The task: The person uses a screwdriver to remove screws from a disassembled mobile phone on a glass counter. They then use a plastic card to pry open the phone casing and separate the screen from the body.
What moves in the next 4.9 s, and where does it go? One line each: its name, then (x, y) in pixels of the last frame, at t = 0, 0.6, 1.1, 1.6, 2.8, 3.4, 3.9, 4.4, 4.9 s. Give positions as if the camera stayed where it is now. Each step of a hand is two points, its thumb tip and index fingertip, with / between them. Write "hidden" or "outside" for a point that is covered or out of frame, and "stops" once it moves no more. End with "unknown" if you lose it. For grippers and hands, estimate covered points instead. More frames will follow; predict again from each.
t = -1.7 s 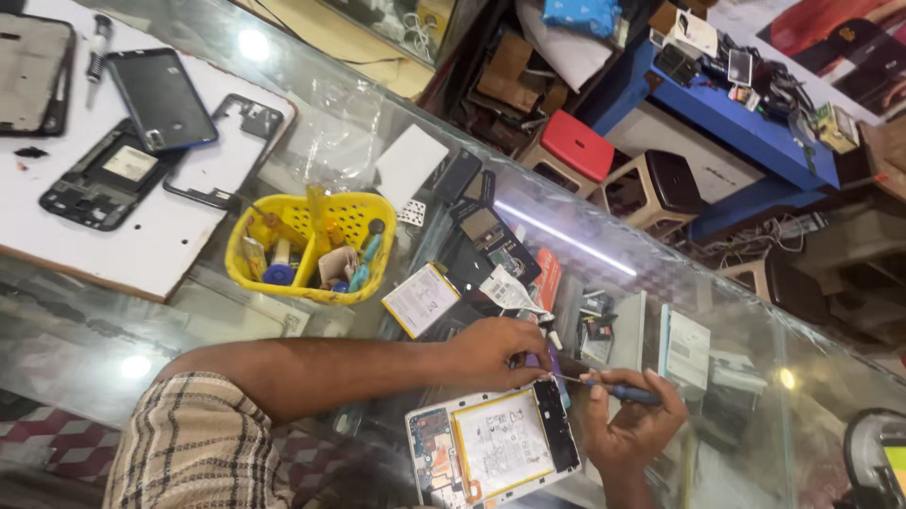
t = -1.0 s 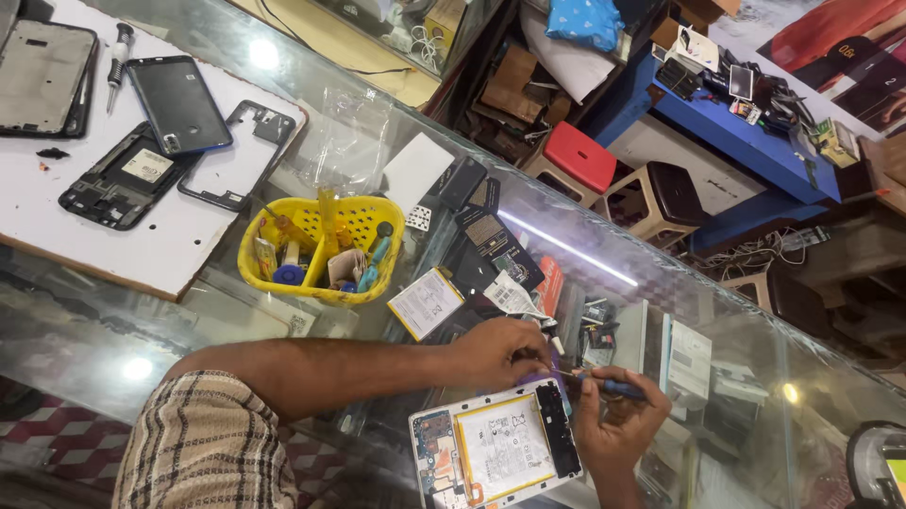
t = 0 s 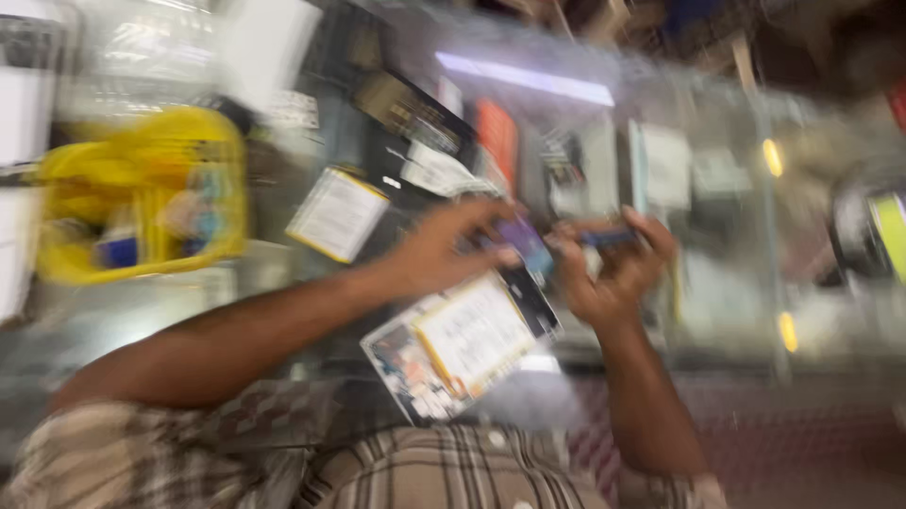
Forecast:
blue-handled screwdriver: (597, 238) (548, 240) (541, 237) (562, 211) (608, 190) hidden hidden hidden (602, 203)
opened white phone with exposed battery: (460, 339) (454, 338) (453, 340) (483, 330) (475, 293) (441, 302) (439, 306) (437, 310) (461, 281)
left hand: (507, 261)/(516, 217) (474, 274)/(491, 260) (473, 278)/(498, 258) (501, 270)/(506, 258) (514, 255)/(513, 247) (532, 250)/(533, 230) (508, 227)/(527, 203) (511, 269)/(530, 236) (514, 292)/(525, 252)
right hand: (570, 240)/(628, 213) (528, 245)/(570, 214) (512, 247)/(557, 210) (553, 219)/(583, 176) (594, 153)/(646, 125) (588, 159)/(631, 134) unknown

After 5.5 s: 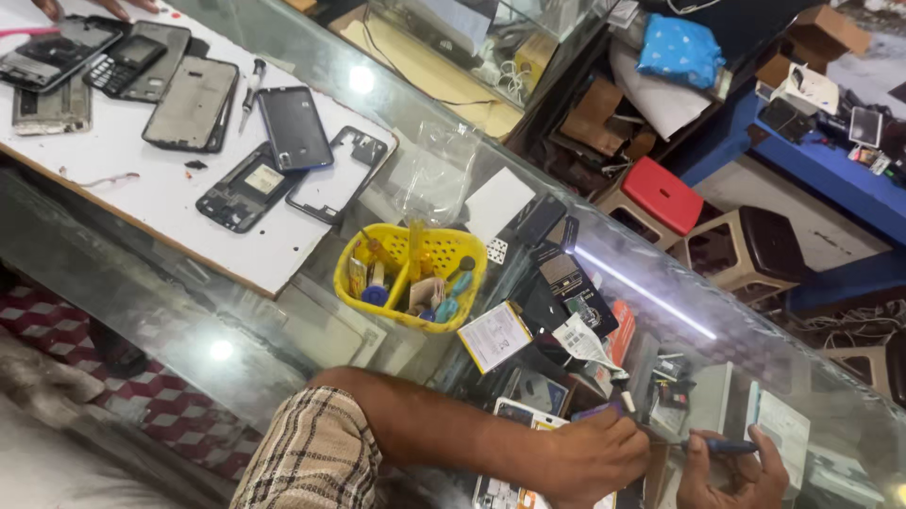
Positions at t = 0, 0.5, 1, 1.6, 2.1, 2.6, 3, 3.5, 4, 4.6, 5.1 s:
blue-handled screwdriver: (719, 445) (723, 443) (715, 444) (701, 448) (717, 450) (753, 460) (722, 447) (704, 451) (695, 446) (676, 441) (660, 440)
opened white phone with exposed battery: (555, 464) (553, 467) (553, 467) (553, 471) (557, 470) (559, 468) (557, 467) (557, 470) (534, 477) stops
left hand: (606, 485)/(622, 458) (588, 496)/(620, 457) (574, 507)/(615, 455) outside/(617, 453) outside/(619, 449) outside/(623, 444) outside/(621, 444) outside/(624, 441) (579, 500)/(608, 430) (587, 492)/(615, 438) (586, 492)/(609, 447)
right hand: (694, 437)/(753, 432) (699, 434)/(755, 425) (692, 435)/(750, 424) (678, 443)/(736, 431) (695, 443)/(753, 434) (730, 449)/(800, 454) (705, 443)/(762, 436) (686, 443)/(738, 427) (679, 445)/(729, 427) (638, 434)/(693, 419) (653, 455)/(669, 426)

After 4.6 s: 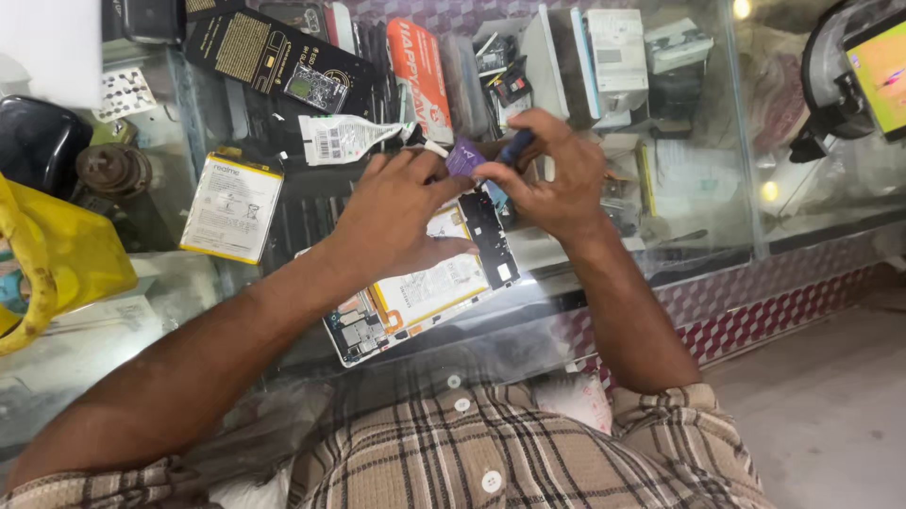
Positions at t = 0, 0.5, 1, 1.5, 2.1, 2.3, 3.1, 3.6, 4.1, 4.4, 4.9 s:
blue-handled screwdriver: (510, 151) (492, 165) (531, 133) (536, 131) (530, 128) (532, 123) (556, 115) (574, 102) (542, 131) (549, 132) (538, 137)
opened white phone with exposed battery: (413, 276) (414, 276) (438, 252) (445, 249) (446, 245) (443, 235) (438, 230) (439, 229) (437, 249) stops
left hand: (467, 254)/(465, 187) (468, 252)/(466, 198) (487, 237)/(480, 190) (497, 235)/(488, 189) (494, 232)/(485, 187) (495, 225)/(495, 179) (492, 218)/(499, 168) (496, 223)/(492, 180) (500, 256)/(478, 184) (498, 260)/(483, 179) (499, 256)/(480, 194)
right hand: (477, 171)/(512, 118) (492, 186)/(493, 144) (514, 142)/(532, 97) (525, 140)/(547, 93) (518, 143)/(540, 85) (513, 123)/(534, 67) (522, 72)/(530, 52) (546, 80)/(556, 61) (526, 133)/(558, 86) (533, 138)/(564, 94) (524, 141)/(553, 98)

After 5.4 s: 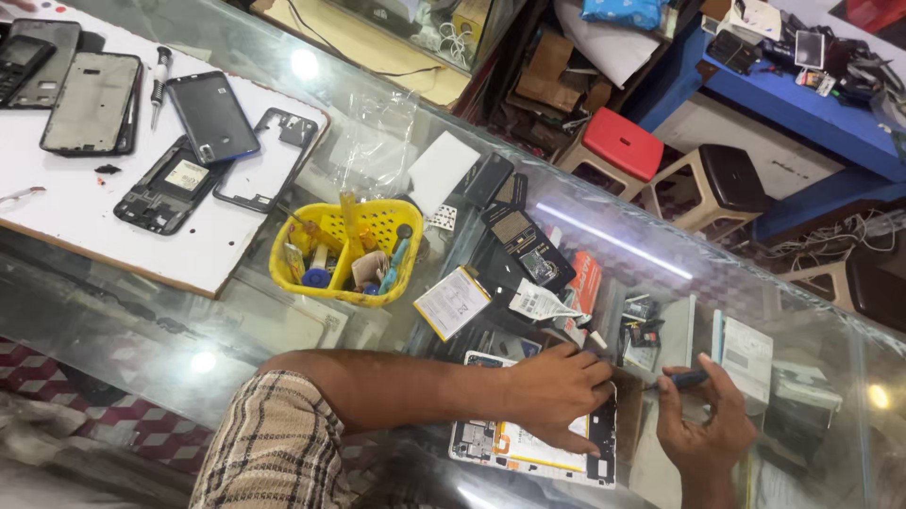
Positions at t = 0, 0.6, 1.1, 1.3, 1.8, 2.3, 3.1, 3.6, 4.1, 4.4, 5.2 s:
blue-handled screwdriver: (678, 379) (711, 368) (666, 379) (659, 382) (658, 386) (672, 375) (646, 375) (642, 373) (633, 371) (619, 367) (612, 359)
opened white phone with exposed battery: (535, 420) (532, 421) (533, 419) (533, 419) (532, 419) (533, 418) (510, 418) (507, 417) (505, 416) (507, 409) (499, 404)
left hand: (591, 453)/(600, 385) (588, 453)/(601, 387) (589, 452)/(595, 391) (588, 450)/(594, 388) (590, 467)/(580, 404) (594, 491)/(576, 407) (548, 494)/(586, 384) (557, 453)/(576, 381) (557, 448)/(586, 375) (557, 444)/(585, 376) (545, 440)/(573, 370)
right hand: (662, 375)/(704, 357) (707, 366)/(742, 344) (649, 378)/(687, 353) (646, 381)/(684, 358) (639, 382)/(678, 363) (652, 376)/(694, 355) (629, 373)/(679, 359) (622, 373)/(672, 357) (605, 374)/(657, 357) (582, 367)/(649, 348) (579, 367)/(620, 341)

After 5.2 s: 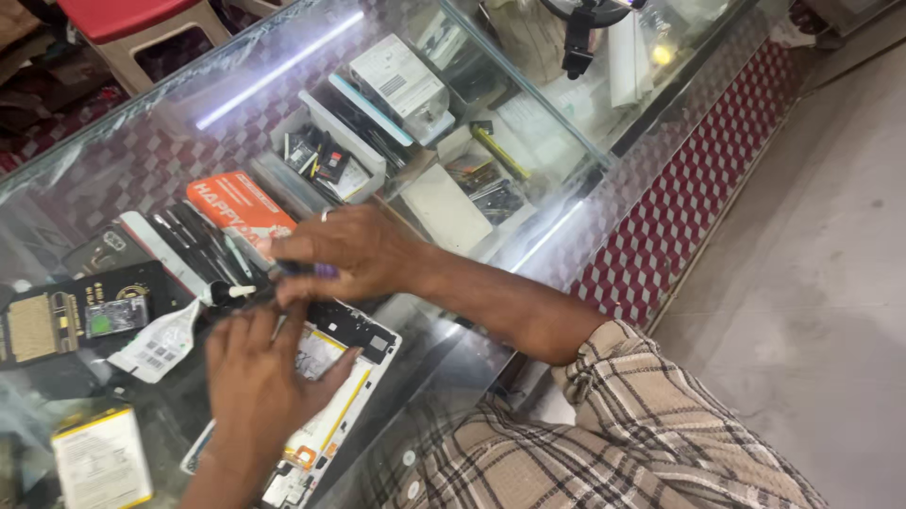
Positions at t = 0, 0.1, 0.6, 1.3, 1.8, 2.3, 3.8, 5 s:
blue-handled screwdriver: (293, 264) (283, 285) (304, 253) (317, 220) (300, 251) (294, 228) (296, 250) (296, 239)
opened white phone with exposed battery: (294, 403) (294, 411) (292, 396) (288, 391) (286, 393) stops
left hand: (359, 356)/(301, 297) (375, 377)/(309, 302) (380, 384)/(324, 295) (379, 375)/(317, 285) (374, 383)/(300, 280) (373, 383)/(298, 281) (356, 360)/(292, 279) (362, 353)/(296, 279)
right hand: (290, 301)/(270, 251) (289, 306)/(261, 259) (291, 282)/(277, 229) (314, 233)/(306, 189) (295, 267)/(275, 227) (286, 244)/(260, 203) (289, 272)/(268, 226) (292, 258)/(269, 214)

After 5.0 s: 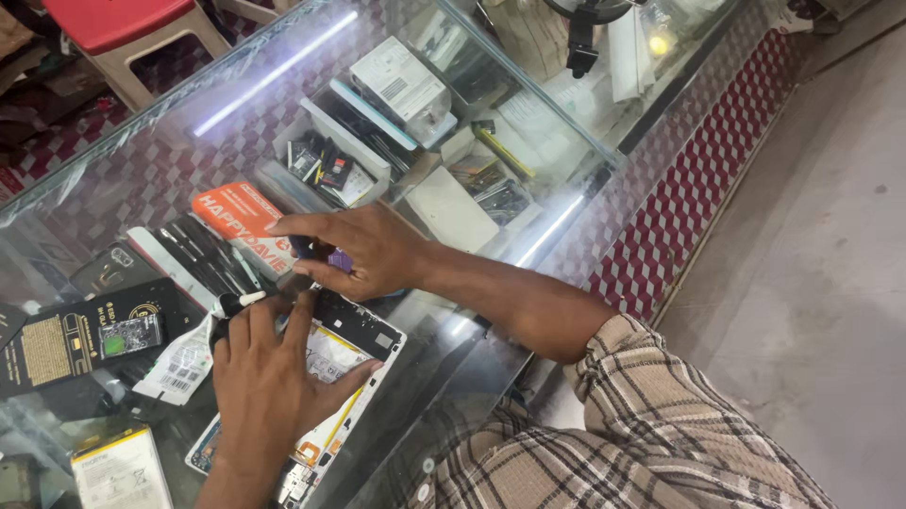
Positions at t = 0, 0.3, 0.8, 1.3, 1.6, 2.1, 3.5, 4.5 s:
blue-handled screwdriver: (306, 250) (301, 251) (304, 260) (304, 267) (305, 267) (304, 269) (309, 270) (326, 264)
opened white phone with exposed battery: (296, 400) (295, 400) (294, 400) (295, 402) (295, 401) (294, 404) (295, 391) (317, 355)
left hand: (375, 362)/(307, 290) (371, 358)/(308, 291) (373, 356)/(307, 292) (371, 353)/(305, 292) (370, 352)/(304, 292) (372, 358)/(304, 297) (384, 379)/(305, 292) (365, 386)/(298, 298)
right hand: (301, 270)/(278, 226) (297, 271)/(274, 225) (300, 282)/(276, 237) (300, 289)/(279, 246) (300, 290)/(281, 249) (299, 292)/(276, 252) (302, 288)/(282, 248) (306, 276)/(289, 242)

